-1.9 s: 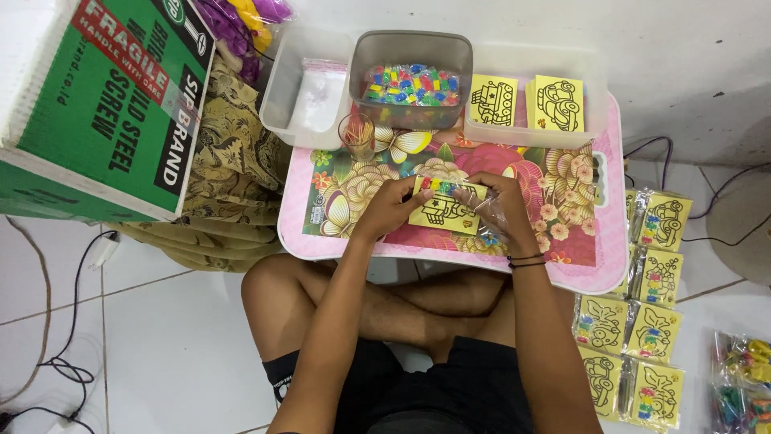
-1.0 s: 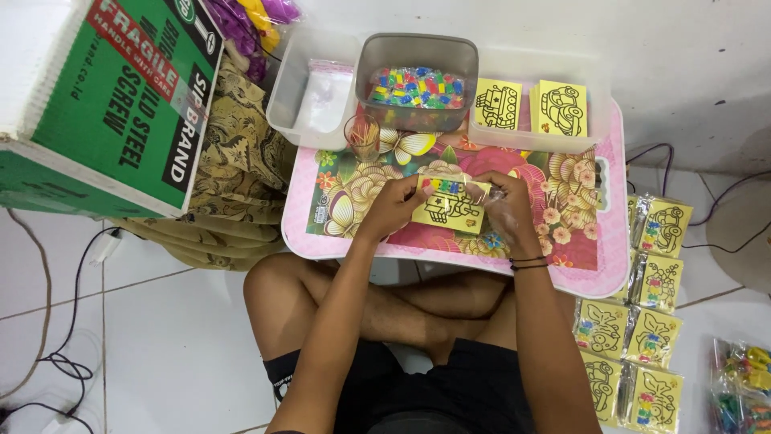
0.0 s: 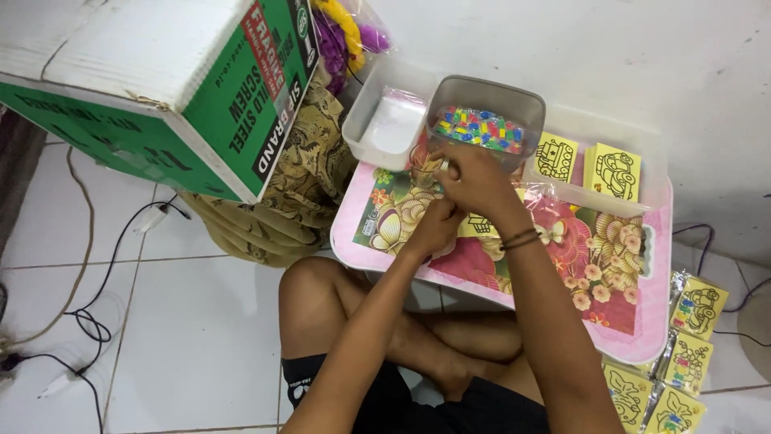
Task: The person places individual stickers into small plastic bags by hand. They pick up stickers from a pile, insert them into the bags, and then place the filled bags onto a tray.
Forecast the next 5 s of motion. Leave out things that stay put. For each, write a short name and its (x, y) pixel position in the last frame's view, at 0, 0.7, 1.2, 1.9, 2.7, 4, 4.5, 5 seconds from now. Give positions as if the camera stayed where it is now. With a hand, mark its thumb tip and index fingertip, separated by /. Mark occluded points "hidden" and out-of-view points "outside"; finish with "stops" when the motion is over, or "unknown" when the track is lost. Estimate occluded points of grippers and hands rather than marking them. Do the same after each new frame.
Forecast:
bagged yellow ship card with colored pieces: (484, 219) (499, 213) (492, 213) (489, 215) (483, 216) (483, 217) (481, 205) (502, 236)
thin wooden stick: hidden hidden hidden (435, 158) (557, 220) (524, 221) hidden hidden
left hand: (466, 209)/(460, 223) (469, 210)/(469, 212) (471, 204)/(462, 222) (471, 207)/(463, 219) (459, 201)/(464, 205) (482, 226)/(470, 203) (477, 215)/(465, 198) (480, 229)/(483, 217)
right hand: (438, 177)/(434, 163) (419, 181)/(418, 172) (422, 169)/(422, 171) (446, 158)/(439, 157) (578, 221)/(573, 219) (515, 230)/(522, 225) (536, 227)/(557, 195) (531, 228)/(574, 193)

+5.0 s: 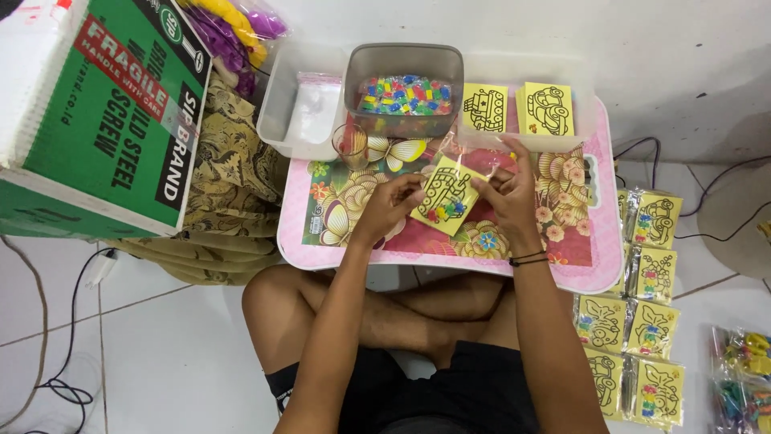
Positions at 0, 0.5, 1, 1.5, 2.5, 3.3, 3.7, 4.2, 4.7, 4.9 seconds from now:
bagged yellow ship card with colored pieces: (448, 195) (442, 199) (443, 200) (442, 201) (445, 201) (456, 200) (527, 222) (680, 314) (669, 318) (664, 306)
left hand: (424, 194)/(427, 181) (426, 195)/(422, 186) (425, 193)/(422, 187) (419, 187)/(421, 186) (417, 184)/(410, 180) (424, 193)/(419, 168) (422, 181)/(424, 173) (428, 182)/(431, 179) stops
right hand: (473, 180)/(507, 135) (479, 176)/(484, 146) (481, 174)/(478, 151) (466, 185)/(467, 173) (470, 180)/(472, 174) (472, 187)/(470, 177) (551, 222)/(551, 210) (709, 323)/(719, 308) (700, 324)/(698, 308) (694, 310)/(688, 294)

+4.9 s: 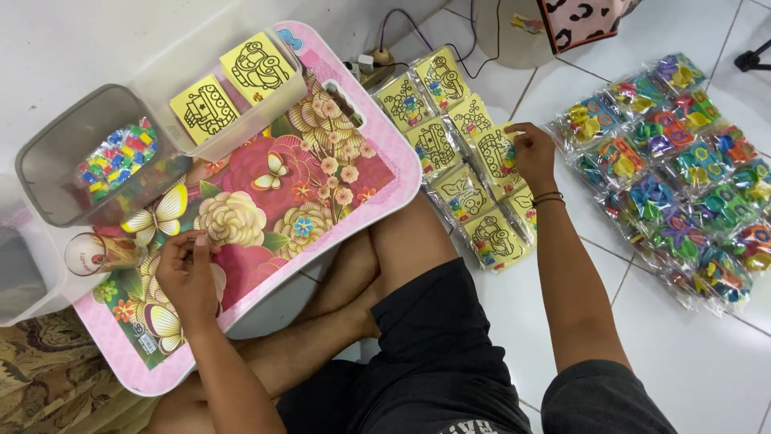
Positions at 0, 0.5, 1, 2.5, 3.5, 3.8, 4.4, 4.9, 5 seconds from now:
bagged yellow ship card with colored pieces: (498, 153) (461, 128) (429, 139) hidden hidden hidden hidden hidden (411, 176)
clear plastic bag: hidden hidden hidden hidden (30, 238) (30, 245) outside (180, 257) (180, 259)
left hand: (200, 236)/(202, 231) (197, 237)/(198, 231) (196, 238)/(196, 231) (208, 239)/(205, 230) (207, 239)/(205, 225) (214, 238)/(210, 221) (181, 257)/(181, 242) (105, 270)/(171, 235) (127, 264)/(178, 234)
right hand: (519, 140)/(505, 131) (485, 107)/(470, 104) (445, 125)/(434, 119) (200, 67)/(174, 50) (45, 231)/(43, 238) (40, 237)/(36, 244) outside (195, 244)/(189, 242) (212, 244)/(209, 245)

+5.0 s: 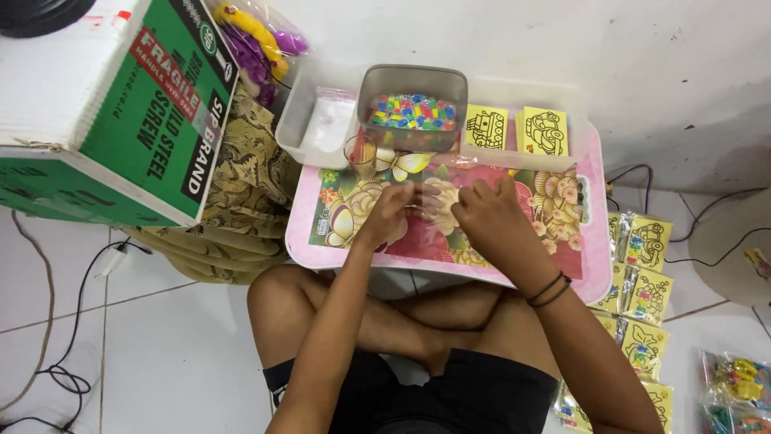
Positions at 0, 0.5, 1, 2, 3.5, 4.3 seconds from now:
yellow tank picture card: (485, 128) (485, 128) (485, 128) (485, 128) (487, 124) (507, 173)
left hand: (411, 183)/(435, 189) (430, 201)/(428, 200) (435, 203)/(430, 204) (433, 215)/(428, 203) stops
right hand: (466, 214)/(466, 213) (450, 215)/(467, 171) (465, 197)/(462, 207) (520, 179)/(495, 181) (501, 134)/(514, 118) (521, 187)/(542, 176)

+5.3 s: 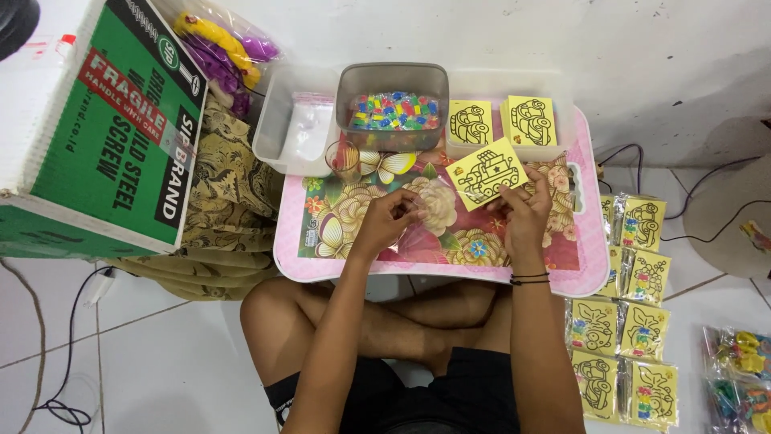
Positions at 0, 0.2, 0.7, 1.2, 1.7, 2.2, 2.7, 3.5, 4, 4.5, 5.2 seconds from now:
clear plastic bag: (419, 211) (420, 212) (419, 218) (422, 223) (435, 222) (447, 201) (441, 208) (435, 199) stops
yellow tank picture card: (487, 174) (493, 171) (468, 185) (454, 198) (441, 218) (448, 196) (433, 208) (425, 199) stops
small packet of colored pieces: hidden hidden hidden hidden hidden hidden hidden hidden (394, 116) (399, 114) (506, 182)
left hand: (424, 216)/(421, 204) (423, 217)/(420, 202) (426, 219)/(422, 206) (426, 216)/(421, 206) (424, 215)/(421, 205) (416, 206)/(417, 206) (416, 205)/(419, 206) (410, 195)/(410, 199) (410, 197)/(413, 186) (412, 196)/(415, 189) (405, 196)/(409, 196)
right hand: (503, 186)/(521, 169) (508, 186)/(527, 169) (487, 194)/(502, 168) (492, 190)/(487, 174) (465, 212)/(468, 196) (487, 196)/(486, 189) (470, 209)/(467, 196) (525, 143)/(514, 152) (394, 118)/(390, 113) (405, 134)/(383, 104) (522, 179)/(523, 160)

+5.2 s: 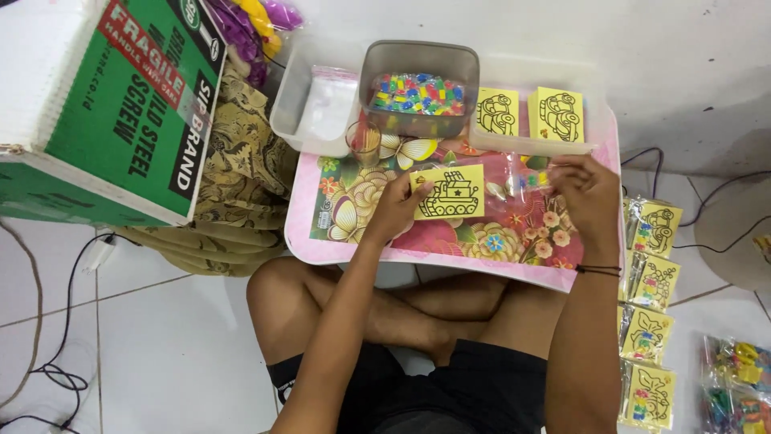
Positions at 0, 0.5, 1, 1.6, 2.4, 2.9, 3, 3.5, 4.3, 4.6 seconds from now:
clear plastic bag: (458, 192) (460, 200) (460, 203) (458, 211) (464, 195) (469, 178) (470, 178) (476, 179) (457, 187) (461, 183)
yellow tank picture card: (448, 193) (450, 200) (453, 203) (450, 210) (454, 198) (457, 181) (458, 181) (458, 184) stops
small packet of colored pieces: (534, 180) (493, 189) (453, 200) (446, 196) (438, 180) (437, 169) (440, 169) hidden hidden (437, 170)
left hand: (427, 186)/(431, 187) (427, 192)/(433, 192) (429, 196)/(435, 195) (432, 200)/(438, 195) (425, 192)/(435, 193) (425, 182)/(433, 179) (427, 180)/(436, 180) (424, 187)/(430, 197) (424, 182)/(435, 180) (423, 181)/(431, 171)
right hand: (551, 177)/(554, 157) (505, 187)/(514, 158) (467, 198)/(470, 178) (463, 206)/(463, 192) (489, 168)/(501, 149) (540, 114)/(545, 65) (520, 93)/(521, 65) (387, 164)/(389, 153) (384, 147)/(377, 147) (438, 144)/(428, 136)

